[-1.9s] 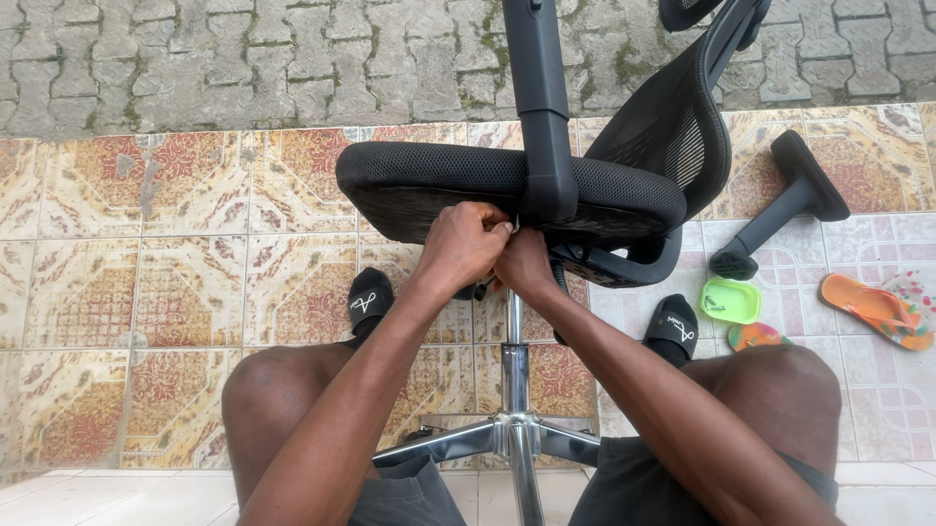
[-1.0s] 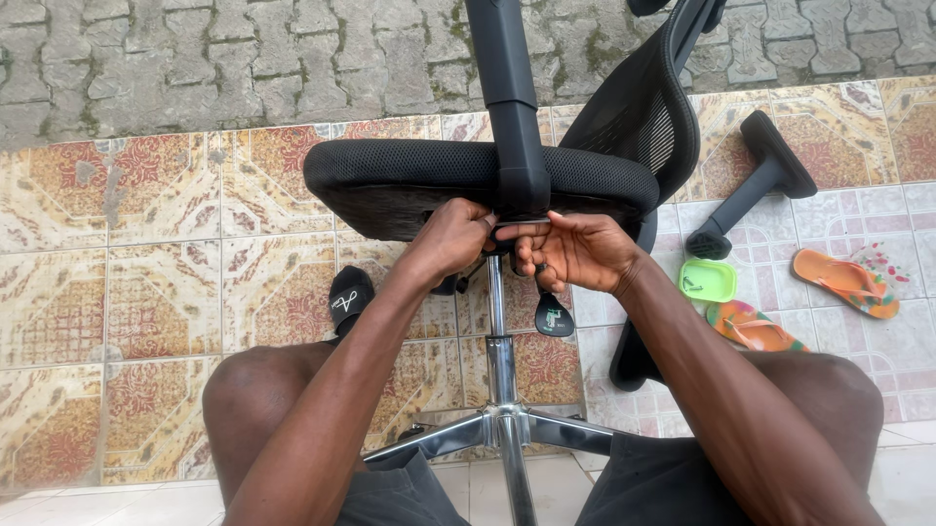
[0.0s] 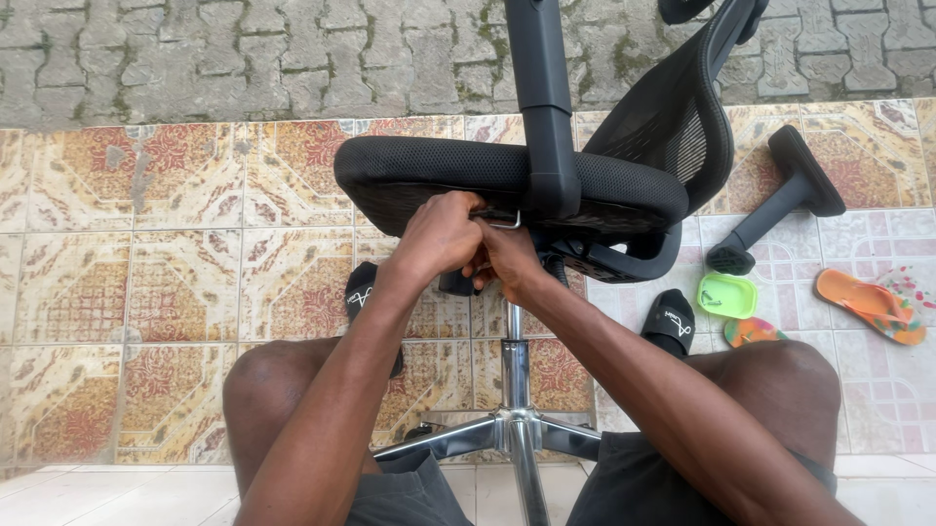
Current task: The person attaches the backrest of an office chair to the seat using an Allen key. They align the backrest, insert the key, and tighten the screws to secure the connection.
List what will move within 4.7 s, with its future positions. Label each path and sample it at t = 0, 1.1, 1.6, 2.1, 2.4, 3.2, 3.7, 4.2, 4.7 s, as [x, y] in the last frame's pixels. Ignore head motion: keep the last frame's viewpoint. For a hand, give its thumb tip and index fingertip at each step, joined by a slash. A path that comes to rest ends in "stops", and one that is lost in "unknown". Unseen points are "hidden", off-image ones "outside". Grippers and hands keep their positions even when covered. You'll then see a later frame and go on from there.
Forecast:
silver L-shaped Allen key: [505, 225] [516, 225] [535, 225] [534, 220] [514, 210] [519, 223] [540, 231] [522, 218] [504, 224]
left hand: [465, 229]/[481, 206] [518, 223]/[510, 226] [515, 220]/[510, 222] [494, 199]/[509, 217] [503, 193]/[508, 229] [512, 228]/[508, 227] [512, 230]/[507, 225] [493, 219]/[514, 225] [485, 195]/[480, 230]
right hand: [471, 220]/[466, 240] [506, 233]/[488, 239] [562, 220]/[551, 232] [560, 215]/[509, 233] [528, 201]/[505, 222] [495, 234]/[495, 254] [571, 218]/[552, 250] [539, 210]/[499, 229] [468, 216]/[470, 248]

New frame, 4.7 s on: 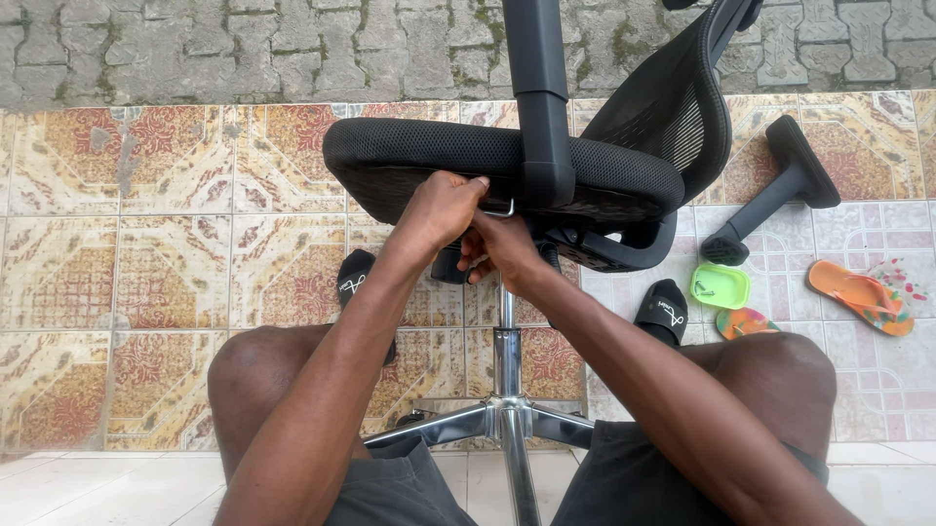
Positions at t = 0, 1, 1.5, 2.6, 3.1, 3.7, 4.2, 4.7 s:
silver L-shaped Allen key: [500, 213] [526, 213] [524, 210] [506, 213] [527, 221] [529, 216] [544, 215] [526, 214]
left hand: [480, 184]/[475, 219] [499, 209]/[509, 219] [500, 194]/[502, 220] [499, 207]/[490, 209] [499, 208]/[494, 211] [496, 195]/[486, 216] [545, 214]/[504, 146] [530, 206]/[502, 156]
right hand: [463, 205]/[465, 237] [556, 202]/[519, 228] [547, 202]/[491, 218] [479, 212]/[479, 244] [560, 204]/[552, 245] [553, 214]/[514, 228] [560, 205]/[541, 222] [539, 209]/[518, 215]

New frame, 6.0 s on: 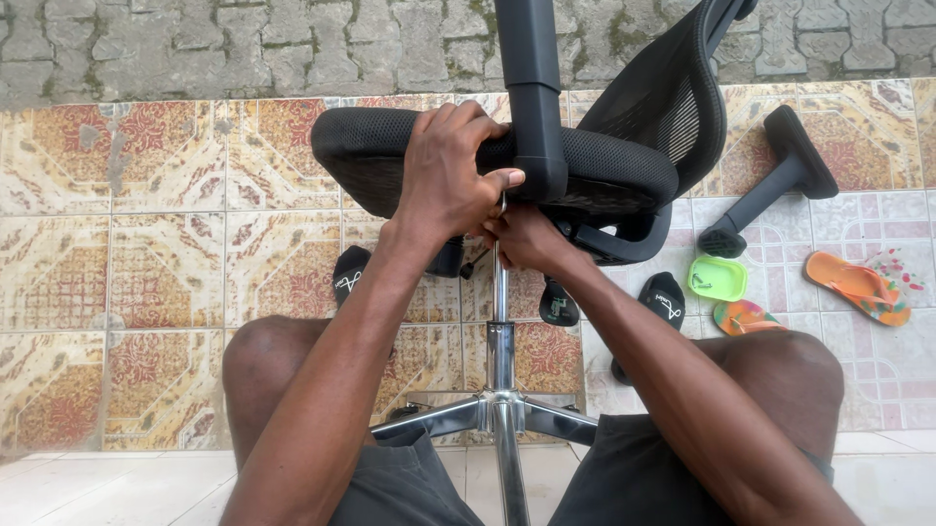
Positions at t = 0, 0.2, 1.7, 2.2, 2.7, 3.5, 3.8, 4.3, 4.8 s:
silver L-shaped Allen key: [503, 206] [508, 208] [525, 209] [526, 208] [491, 210] [518, 215] [527, 213] stops
right hand: [485, 217]/[487, 235] [516, 223]/[516, 241] [532, 220]/[500, 201] [543, 204]/[497, 199] [480, 197]/[477, 203] [525, 227]/[543, 241] [567, 199]/[537, 227] [544, 207]/[486, 213] [544, 208]/[501, 207]

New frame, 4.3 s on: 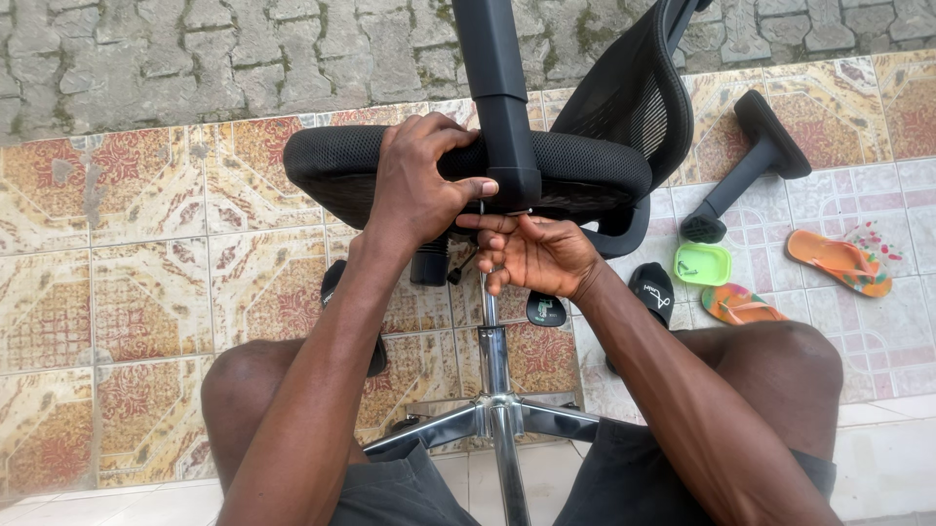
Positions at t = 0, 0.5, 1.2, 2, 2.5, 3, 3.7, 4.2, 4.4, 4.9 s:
silver L-shaped Allen key: [505, 213] [501, 215] [471, 219] [497, 222] [508, 221] [498, 218] [503, 219] [501, 219] [502, 217] [483, 219]
left hand: [497, 194]/[470, 146] [497, 192]/[471, 143] [500, 193]/[471, 143] [501, 201]/[472, 147] [466, 162]/[346, 68] [481, 197]/[474, 161] [470, 210]/[481, 166] [466, 209]/[481, 165] [466, 206]/[480, 163] [431, 217]/[426, 220]
right hand: [519, 213]/[463, 222] [520, 213]/[477, 216] [458, 201]/[453, 210] [513, 217]/[518, 241] [544, 206]/[505, 229] [524, 216]/[479, 219] [500, 223]/[475, 208] [516, 219]/[484, 211] [507, 217]/[480, 208] [457, 220]/[465, 224]

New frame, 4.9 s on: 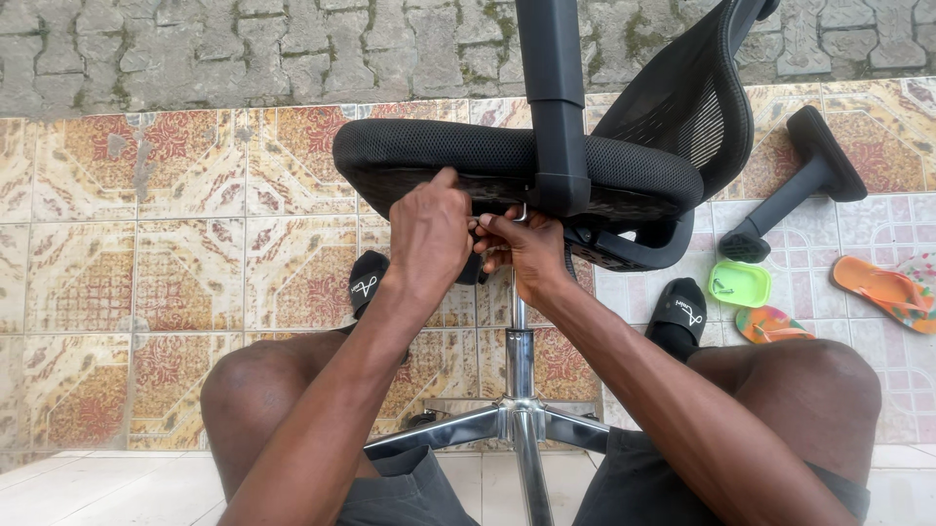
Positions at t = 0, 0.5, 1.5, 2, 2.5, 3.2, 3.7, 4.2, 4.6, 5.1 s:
silver L-shaped Allen key: [513, 218] [514, 217] [524, 222] [527, 219] [524, 217] [511, 203] [510, 211] [523, 214] [506, 212] [534, 212]
left hand: [462, 213]/[456, 216] [522, 233]/[527, 248] [573, 109]/[489, 78] [562, 138]/[529, 116] [557, 84]/[518, 122] [566, 84]/[523, 117] [566, 84]/[526, 113] [562, 80]/[526, 110] stops
right hand: [487, 217]/[494, 222] [533, 216]/[516, 232] [558, 213]/[547, 232] [559, 213]/[545, 229] [554, 205]/[533, 228] [515, 201]/[467, 197] [484, 219]/[467, 216] [572, 211]/[540, 202] [479, 226]/[454, 212] [563, 230]/[546, 218]

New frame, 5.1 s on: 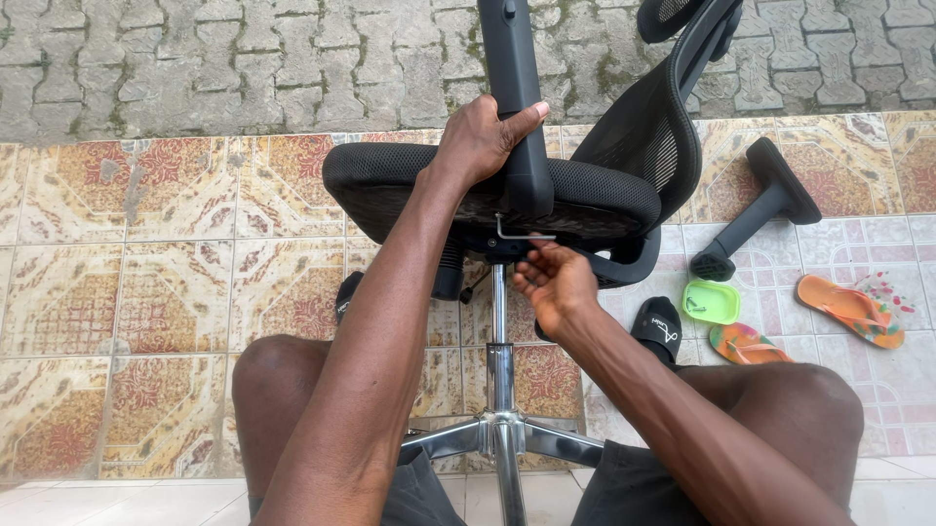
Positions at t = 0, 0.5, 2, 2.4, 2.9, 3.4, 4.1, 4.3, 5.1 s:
silver L-shaped Allen key: [521, 237] [494, 235] [481, 235] [519, 241] [494, 235] [478, 240] [486, 271] [490, 272] [488, 291]
right hand: [547, 253]/[532, 242] [485, 255]/[476, 243] [467, 254]/[457, 233] [536, 250]/[524, 235] [482, 241]/[465, 230] [481, 229]/[477, 239] [500, 233]/[483, 227] [501, 243]/[487, 226] [503, 222]/[488, 223]

